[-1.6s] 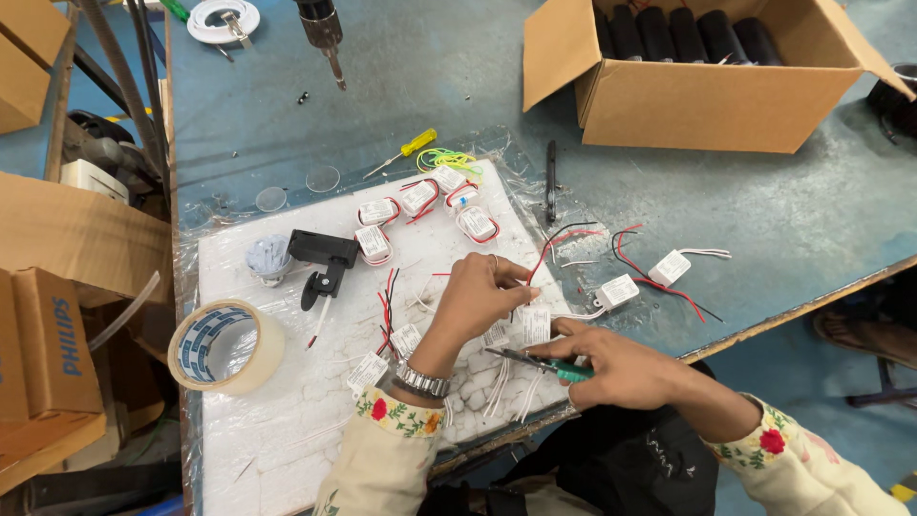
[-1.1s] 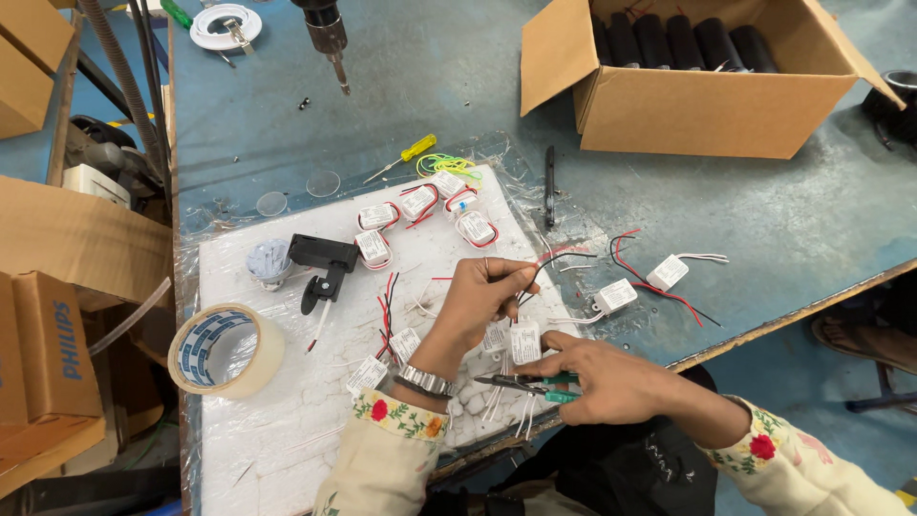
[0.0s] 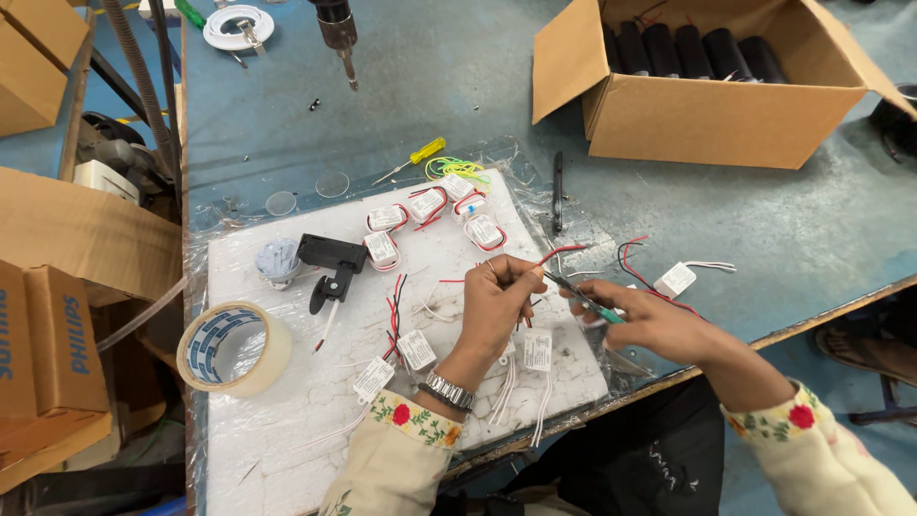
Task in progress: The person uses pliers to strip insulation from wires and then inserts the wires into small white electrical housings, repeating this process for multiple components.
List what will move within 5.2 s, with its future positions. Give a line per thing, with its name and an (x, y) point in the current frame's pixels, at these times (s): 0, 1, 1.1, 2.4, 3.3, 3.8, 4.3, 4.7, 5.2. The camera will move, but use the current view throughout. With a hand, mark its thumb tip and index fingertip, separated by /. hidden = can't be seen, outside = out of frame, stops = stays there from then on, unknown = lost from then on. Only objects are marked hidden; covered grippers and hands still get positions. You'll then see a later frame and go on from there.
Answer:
green-handled wire stripper pliers: (585, 298) (581, 286) (577, 285) (810, 315) (821, 376) (611, 411) (587, 424) (622, 424) (594, 460)
small white LED driver with wires: (626, 302) (626, 302) (626, 300) (624, 284) (710, 293) (585, 356) (563, 358) (555, 378) (551, 412)
left hand: (537, 271)/(539, 274) (540, 273)/(541, 282) (538, 273)/(539, 281) (616, 251)/(602, 258) (690, 245)/(682, 251) (558, 259)/(571, 271) (535, 316)/(539, 314) (542, 336)/(547, 338) (540, 344)/(549, 347)
right hand: (612, 342)/(571, 296) (610, 324)/(555, 294) (606, 324)/(555, 292) (793, 347)/(785, 288) (789, 406)/(754, 327) (638, 447)/(571, 384) (602, 462)/(553, 381) (632, 477)/(571, 399) (617, 511)/(538, 435)

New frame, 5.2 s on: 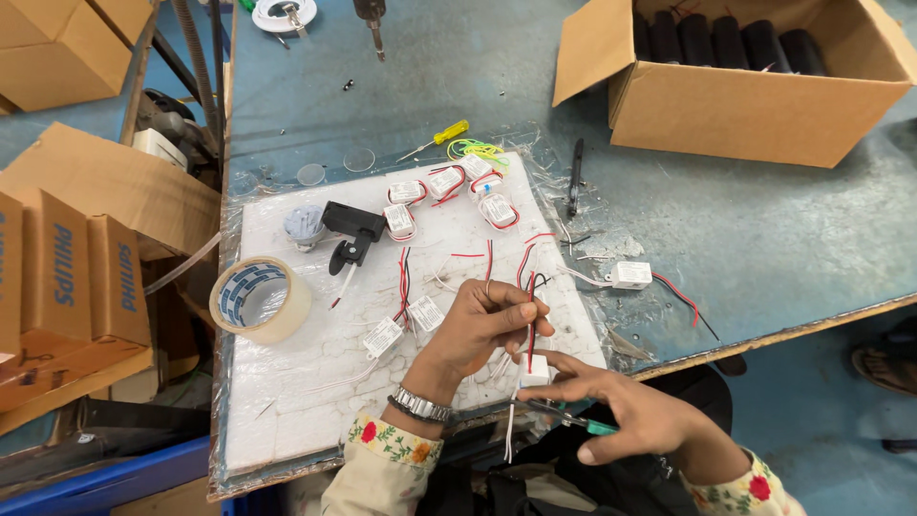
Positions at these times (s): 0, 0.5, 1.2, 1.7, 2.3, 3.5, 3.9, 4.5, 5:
green-handled wire stripper pliers: (573, 419) (573, 429) (565, 425) (572, 415) (571, 417) (610, 290) (605, 283) (602, 281) (604, 275)
left hand: (530, 308)/(541, 312) (530, 292)/(541, 282) (500, 260)/(506, 253) (528, 308)/(539, 296) (536, 317)/(545, 309) (543, 283)/(557, 288) (550, 293)/(561, 298) stops
right hand: (588, 464)/(524, 395) (587, 476)/(532, 409) (574, 474)/(526, 397) (576, 456)/(534, 392) (576, 460)/(532, 399) (634, 332)/(584, 276) (632, 322)/(572, 269) (630, 317)/(567, 274) (635, 312)/(571, 279)

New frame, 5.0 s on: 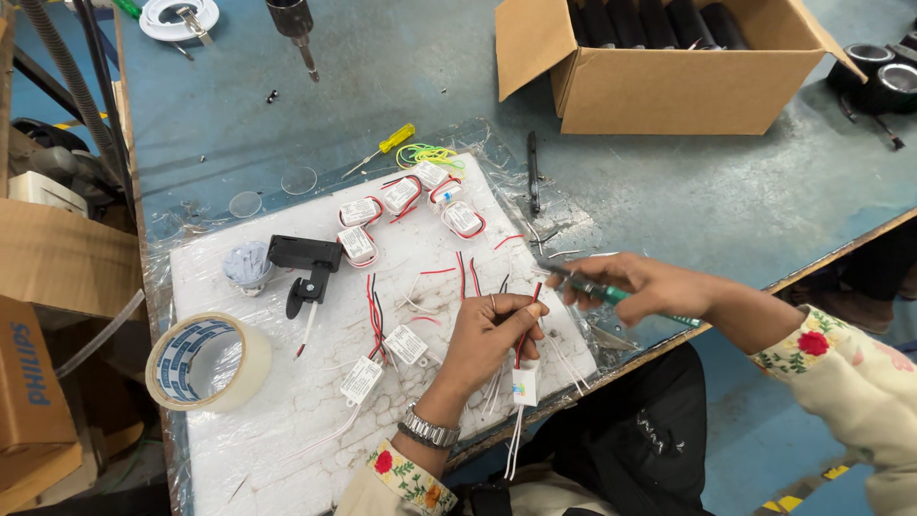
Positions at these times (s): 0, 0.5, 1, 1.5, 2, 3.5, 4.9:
green-handled wire stripper pliers: (590, 285) (734, 269) (740, 247) (791, 280) (804, 288) (645, 401) (617, 441)
small white LED driver with wires: (524, 386) (513, 377) hidden hidden hidden (411, 339) (411, 339)
small white LED driver with wires: (600, 266) (600, 266) (600, 266) (600, 266) (600, 266) (579, 329) (563, 379)
left hand: (535, 311)/(545, 316) (522, 307)/(535, 312) (432, 366)/(433, 352) (490, 342)/(500, 324) (475, 318)/(474, 298) (615, 323)/(584, 326) (549, 288)/(559, 295)
right hand: (628, 321)/(555, 293) (721, 300)/(709, 230) (724, 272)/(729, 221) (766, 295)/(775, 257) (777, 312)/(788, 265) (645, 441)/(603, 359) (628, 475)/(564, 406)

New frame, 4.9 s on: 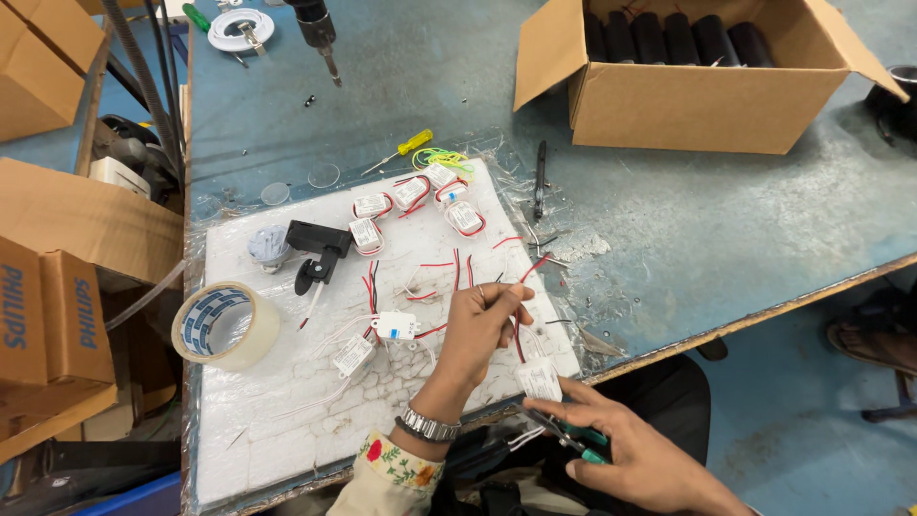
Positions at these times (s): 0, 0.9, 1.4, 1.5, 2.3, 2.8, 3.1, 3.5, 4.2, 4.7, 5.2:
green-handled wire stripper pliers: (570, 440) (564, 444) (552, 433) (549, 432) (634, 361) (611, 332) (645, 299) (622, 321) (598, 317) (569, 361) (565, 364)
small white LED driver with wires: (539, 381) (533, 386) (532, 380) (530, 381) (506, 396) (507, 398) (508, 405) (505, 408) (491, 426) hidden hidden
left hand: (519, 288)/(532, 296) (508, 272)/(512, 278) (496, 267)/(501, 272) (495, 267)/(499, 273) (527, 294)/(533, 299) (541, 305)/(549, 305) (544, 312)/(546, 313) (536, 313)/(538, 308) (518, 335)/(521, 331) (520, 338)/(527, 333) (521, 351)/(530, 346)
right hand: (576, 473)/(524, 402) (571, 480)/(519, 421) (570, 475)/(530, 449) (569, 471)/(530, 453) (637, 401)/(599, 333) (611, 361)/(579, 310) (644, 319)/(613, 282) (626, 360)/(594, 308) (593, 349)/(574, 302) (580, 403)/(540, 347) (581, 406)/(539, 354)

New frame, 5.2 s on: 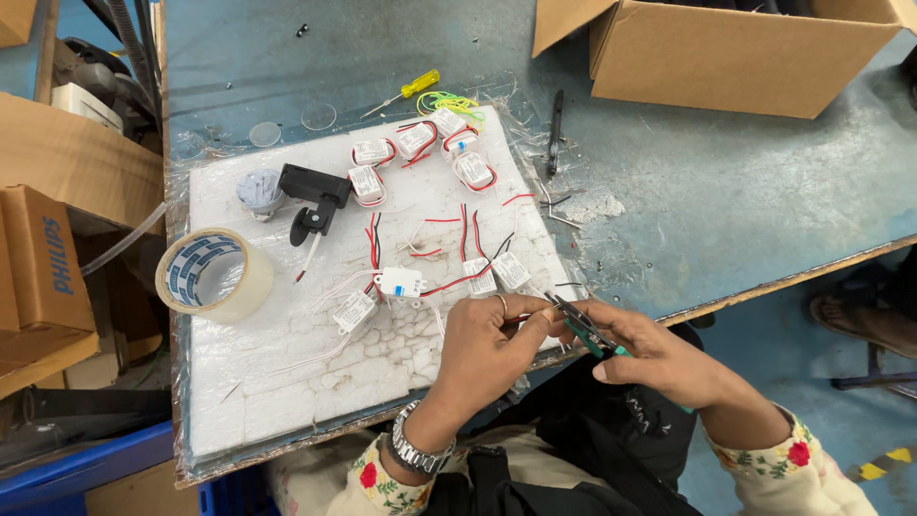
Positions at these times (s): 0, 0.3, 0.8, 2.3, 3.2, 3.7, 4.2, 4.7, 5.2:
green-handled wire stripper pliers: (585, 330) (585, 331) (590, 331) (687, 371) (635, 374) (562, 368) (552, 355) (545, 379) (548, 385)
small white LED driver with wires: hidden hidden hidden (610, 267) (627, 252) stops
left hand: (544, 315)/(551, 310) (546, 319)/(553, 314) (547, 316)/(559, 313) (657, 166)/(637, 148) (463, 276)/(458, 265) (494, 297)/(490, 286) (499, 329)/(501, 325) (498, 351)/(505, 338) (503, 359)/(503, 345)
right hand: (601, 374)/(556, 319) (607, 375)/(559, 323) (609, 372)/(561, 328) (704, 405)/(656, 347) (644, 402)/(603, 359) (576, 372)/(539, 347) (561, 407)/(526, 346) (557, 426)/(519, 359) (559, 427)/(521, 371)

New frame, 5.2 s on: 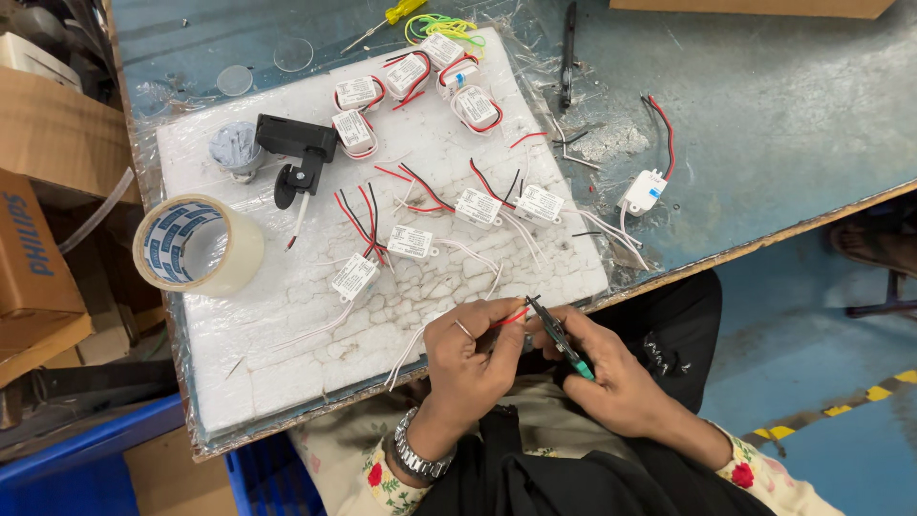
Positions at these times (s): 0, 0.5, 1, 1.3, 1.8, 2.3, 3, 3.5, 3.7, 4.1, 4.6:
green-handled wire stripper pliers: (562, 341) (562, 344) (566, 344) (567, 348) (779, 317) (581, 332) (587, 350) (586, 352) (585, 352) (581, 355) (722, 335)
left hand: (514, 319)/(514, 304) (522, 325)/(521, 305) (528, 323)/(529, 304) (538, 318)/(539, 305) (497, 307)/(497, 297) (542, 297)/(542, 284) (546, 314)/(543, 317) (546, 318)/(544, 319) (548, 319)/(543, 321) (547, 319)/(541, 323) (533, 319)/(535, 320)
right hand: (574, 383)/(532, 328) (571, 380)/(541, 328) (575, 380)/(544, 323) (577, 391)/(545, 345) (744, 337)/(766, 297) (590, 378)/(556, 318) (595, 385)/(558, 321) (593, 385)/(558, 334) (592, 384)/(561, 339) (585, 389)/(561, 355) (692, 359)/(700, 326)

